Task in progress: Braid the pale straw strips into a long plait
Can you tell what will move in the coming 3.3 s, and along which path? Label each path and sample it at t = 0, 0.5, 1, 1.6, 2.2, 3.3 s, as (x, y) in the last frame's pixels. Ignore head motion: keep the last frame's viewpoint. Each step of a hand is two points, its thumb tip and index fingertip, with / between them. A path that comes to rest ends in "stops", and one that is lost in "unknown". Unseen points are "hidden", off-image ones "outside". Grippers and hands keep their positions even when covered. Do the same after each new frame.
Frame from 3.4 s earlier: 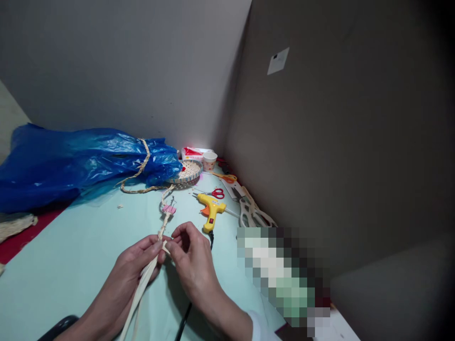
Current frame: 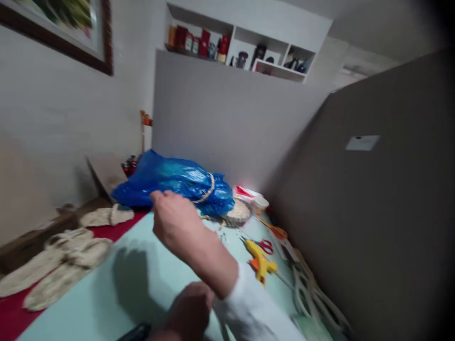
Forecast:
right hand: (164, 217)/(155, 214) (253, 295)/(251, 303) (219, 299)/(218, 305) (222, 313)/(216, 310) (221, 300)/(221, 307) (224, 299)/(221, 305)

